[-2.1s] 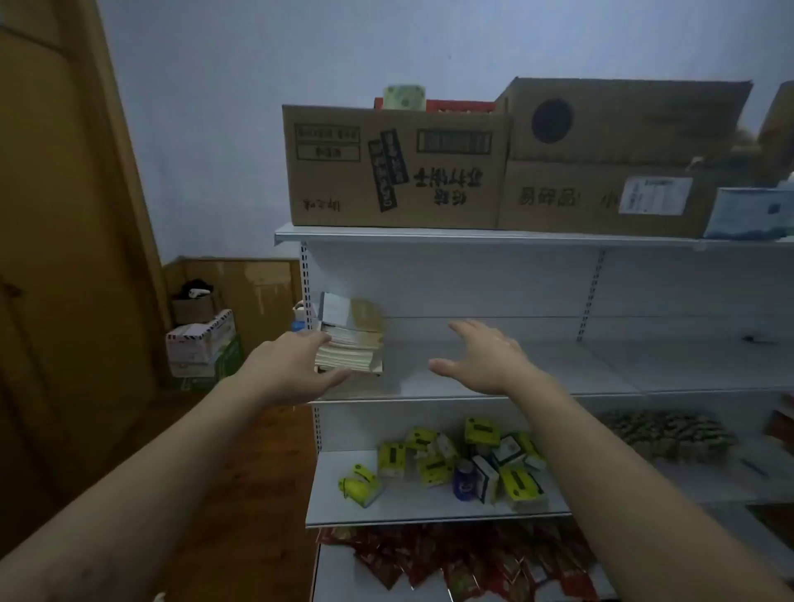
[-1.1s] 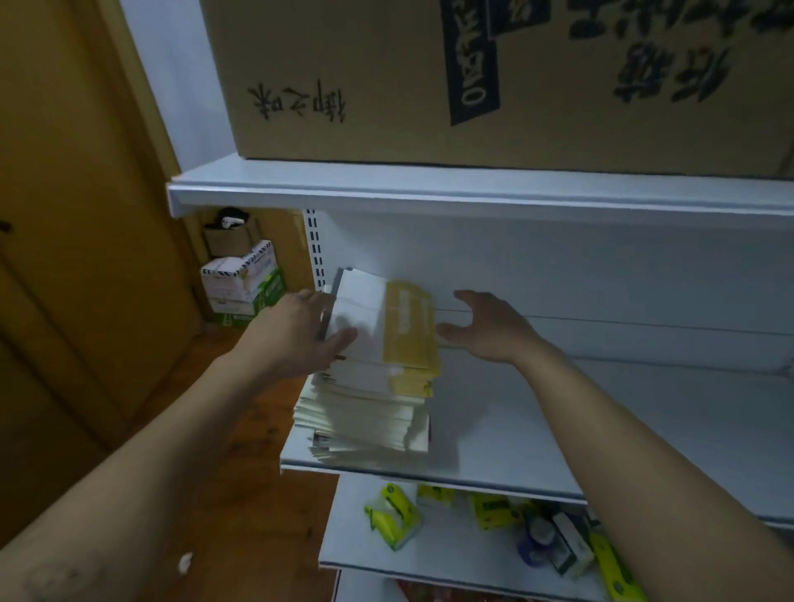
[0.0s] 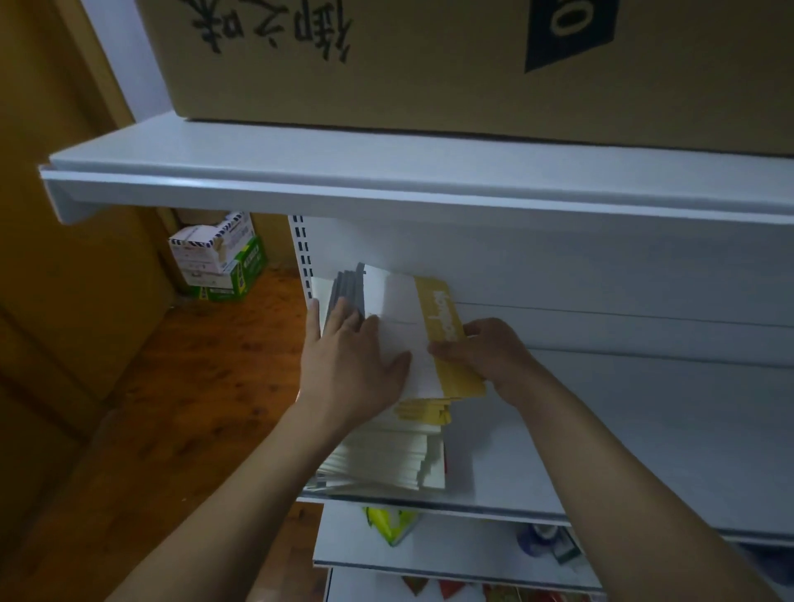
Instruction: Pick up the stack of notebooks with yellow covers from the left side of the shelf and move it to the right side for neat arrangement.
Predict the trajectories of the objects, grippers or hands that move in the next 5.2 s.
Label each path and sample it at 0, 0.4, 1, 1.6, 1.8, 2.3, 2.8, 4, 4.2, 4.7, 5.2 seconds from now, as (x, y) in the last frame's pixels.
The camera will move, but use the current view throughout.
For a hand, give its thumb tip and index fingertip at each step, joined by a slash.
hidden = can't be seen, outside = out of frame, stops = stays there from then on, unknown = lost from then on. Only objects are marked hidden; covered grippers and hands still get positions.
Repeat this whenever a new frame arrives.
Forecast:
stack of yellow-and-white notebooks: (412, 338) (429, 340) (432, 318) (424, 333) (420, 340) (418, 341) (418, 351) (514, 350) (544, 354) (596, 378) (597, 374)
left hand: (410, 344)/(376, 312) (397, 355)/(378, 326) (393, 337)/(370, 340) (380, 321)/(352, 340) (364, 335)/(358, 325) (352, 342)/(337, 301) (358, 323)/(359, 327) (442, 326)/(450, 330) (466, 313)/(489, 325) (523, 304)/(548, 331) (531, 315)/(540, 341)
right hand: (426, 350)/(442, 347) (456, 347)/(466, 345) (473, 322)/(472, 307) (457, 343)/(452, 336) (458, 347)/(459, 340) (471, 339)/(477, 338) (450, 344)/(445, 343) (563, 339)/(542, 331) (608, 354)/(582, 351) (656, 384)/(626, 375) (659, 358)/(642, 347)

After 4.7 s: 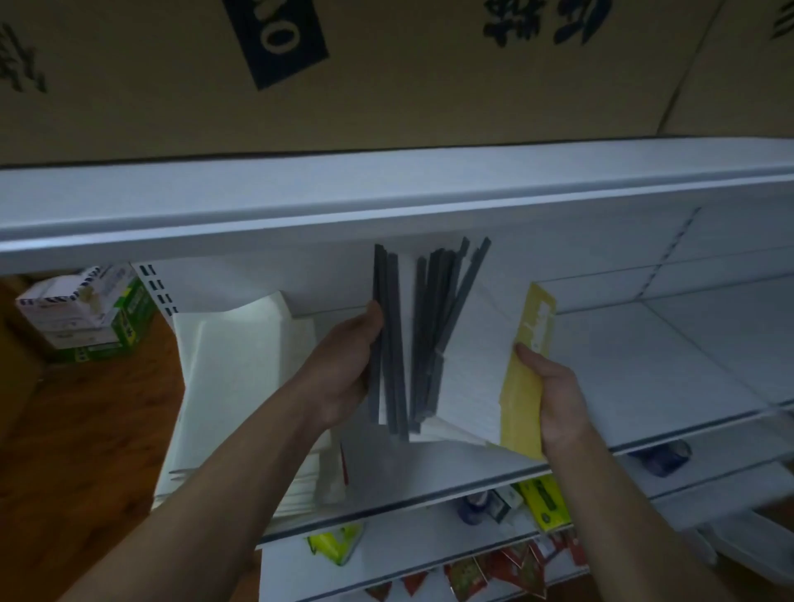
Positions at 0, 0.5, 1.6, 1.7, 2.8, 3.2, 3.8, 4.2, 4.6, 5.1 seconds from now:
stack of yellow-and-white notebooks: (459, 354) (464, 349) (485, 355) (493, 358) (467, 374) (467, 328) (464, 362) (465, 355) (588, 358) outside
left hand: (381, 302)/(412, 321) (394, 309)/(411, 331) (410, 285)/(420, 323) (409, 280)/(416, 321) (438, 348)/(443, 341) (435, 363)/(431, 339) (454, 399)/(414, 356) (449, 361)/(429, 347) (568, 347)/(557, 341) outside
right hand: (510, 346)/(488, 344) (508, 323)/(495, 316) (538, 319)/(521, 317) (549, 323)/(531, 321) (480, 346)/(473, 315) (484, 350)/(485, 313) (467, 387)/(473, 351) (467, 357)/(482, 332) (599, 350)/(599, 338) outside

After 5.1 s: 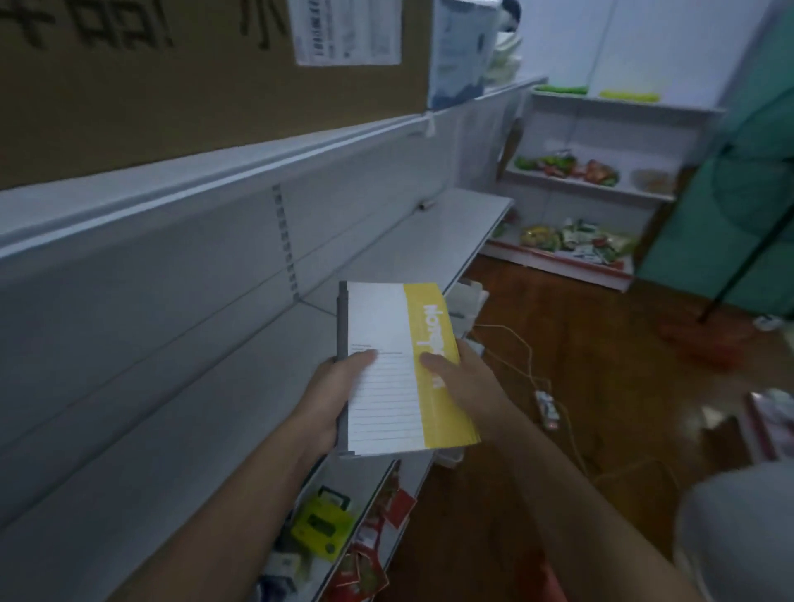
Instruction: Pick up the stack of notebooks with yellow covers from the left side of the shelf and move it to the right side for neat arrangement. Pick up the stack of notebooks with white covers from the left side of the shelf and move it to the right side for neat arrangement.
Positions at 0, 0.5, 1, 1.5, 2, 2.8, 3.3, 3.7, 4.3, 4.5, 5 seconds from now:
stack of yellow-and-white notebooks: (399, 367) (444, 307) (395, 303) (333, 337) (338, 329) (334, 338) (318, 323) stops
left hand: (377, 356)/(386, 362) (431, 283)/(420, 295) (387, 288)/(386, 291) (345, 327)/(332, 326) (336, 317)/(340, 314) (343, 326)/(337, 326) (328, 354)/(283, 363) (210, 541)/outside unknown
right hand: (423, 350)/(429, 338) (461, 286)/(462, 279) (416, 277)/(411, 271) (362, 306)/(359, 301) (359, 306)/(361, 305) (356, 305)/(356, 316) (346, 305)/(323, 284) (251, 427)/(187, 366) outside outside outside

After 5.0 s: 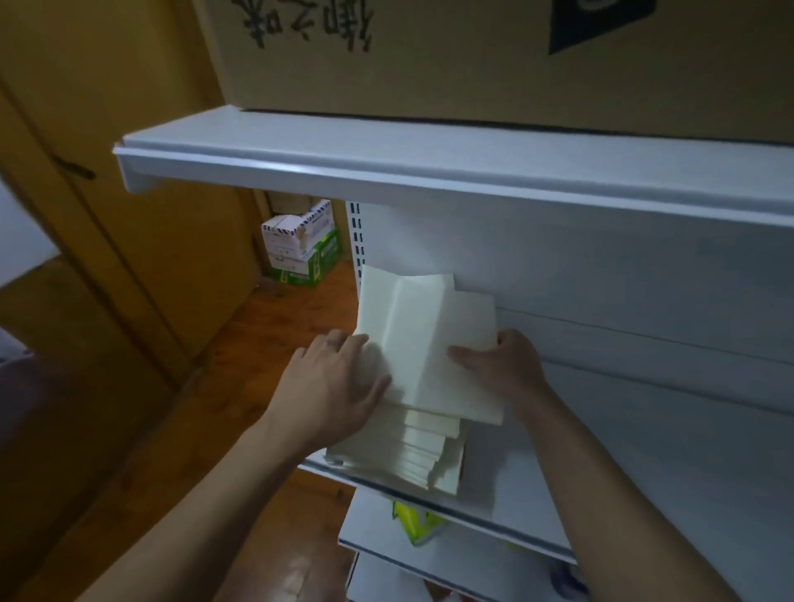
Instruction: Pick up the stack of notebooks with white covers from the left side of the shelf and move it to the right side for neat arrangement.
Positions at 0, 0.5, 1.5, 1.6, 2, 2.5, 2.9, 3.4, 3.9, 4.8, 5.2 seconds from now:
stack of plain white notebooks: (419, 360) (429, 375) (469, 389) (460, 393) (454, 387) (452, 382) (449, 390) (486, 386) (462, 381) (445, 396) (444, 400)
left hand: (393, 373)/(371, 334) (381, 340)/(381, 303) (373, 345)/(363, 341) (395, 339)/(368, 344) (388, 334)/(392, 342) (329, 337)/(345, 296) (314, 376)/(363, 346) (350, 304)/(356, 302) (355, 306)/(376, 320) (356, 368)/(380, 367) (394, 382)/(410, 346)
right hand: (446, 352)/(476, 352) (455, 366)/(481, 358) (534, 391)/(536, 363) (510, 397)/(512, 367) (502, 394)/(507, 366) (535, 387)/(532, 356) (524, 394)/(518, 360) (561, 382)/(544, 367) (551, 395)/(536, 369) (497, 390)/(486, 379) (487, 392)/(484, 375)

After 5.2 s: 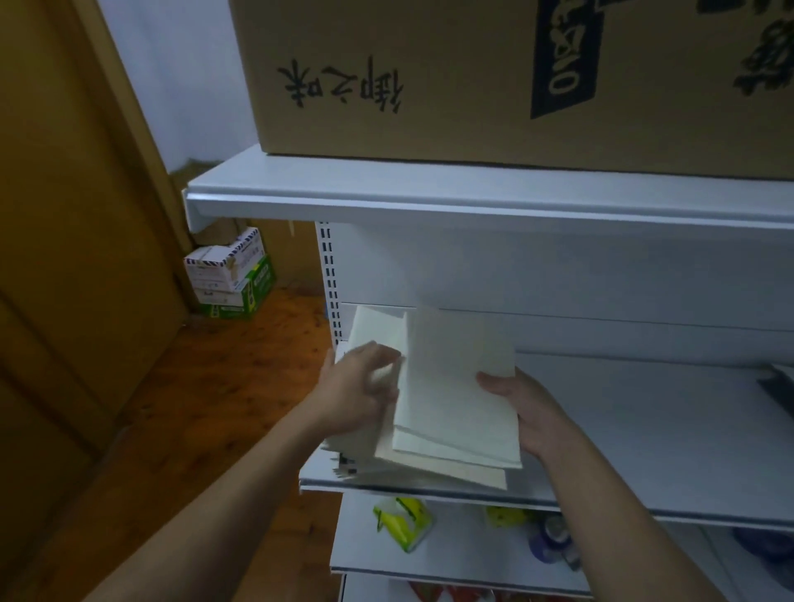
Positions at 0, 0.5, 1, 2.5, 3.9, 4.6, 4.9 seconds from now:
stack of plain white notebooks: (437, 395) (454, 382) (438, 392) (445, 393) (465, 392) (459, 402) (466, 398)
left hand: (397, 384)/(404, 351) (363, 373)/(343, 362) (387, 381)/(391, 382) (373, 376)/(369, 392) (393, 374)/(390, 356) (390, 386)/(386, 356) (378, 378)/(368, 358)
right hand: (474, 379)/(467, 367) (537, 356)/(516, 359) (469, 381)/(463, 368) (484, 385)/(472, 380) (493, 382)/(487, 367) (483, 387)/(478, 378) (495, 384)/(493, 365)

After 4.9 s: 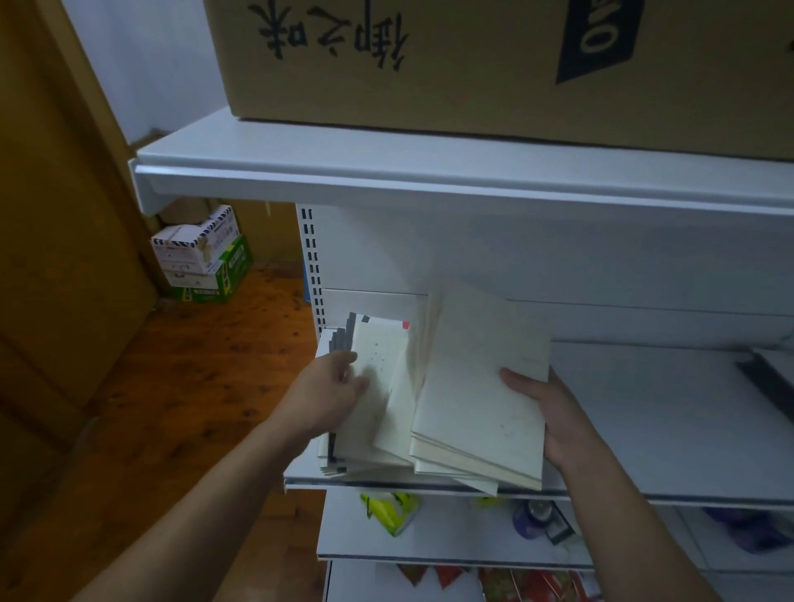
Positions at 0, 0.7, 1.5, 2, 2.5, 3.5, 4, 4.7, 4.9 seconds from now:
stack of plain white notebooks: (462, 391) (439, 397) (422, 369) (419, 317) (426, 344) (442, 331) (501, 382) (573, 422) (580, 409)
left hand: (369, 372)/(357, 350) (397, 354)/(370, 358) (408, 328)/(405, 346) (392, 325)/(387, 288) (423, 361)/(381, 297) (427, 346)/(391, 308) (459, 353)/(456, 363) (573, 424)/(543, 415) (584, 408)/(561, 397)
right hand: (493, 377)/(489, 356) (466, 378)/(454, 378) (435, 348)/(432, 336) (434, 330)/(454, 284) (437, 358)/(470, 299) (450, 357)/(466, 332) (526, 365)/(536, 360) (609, 425)/(597, 423) (613, 397)/(594, 395)

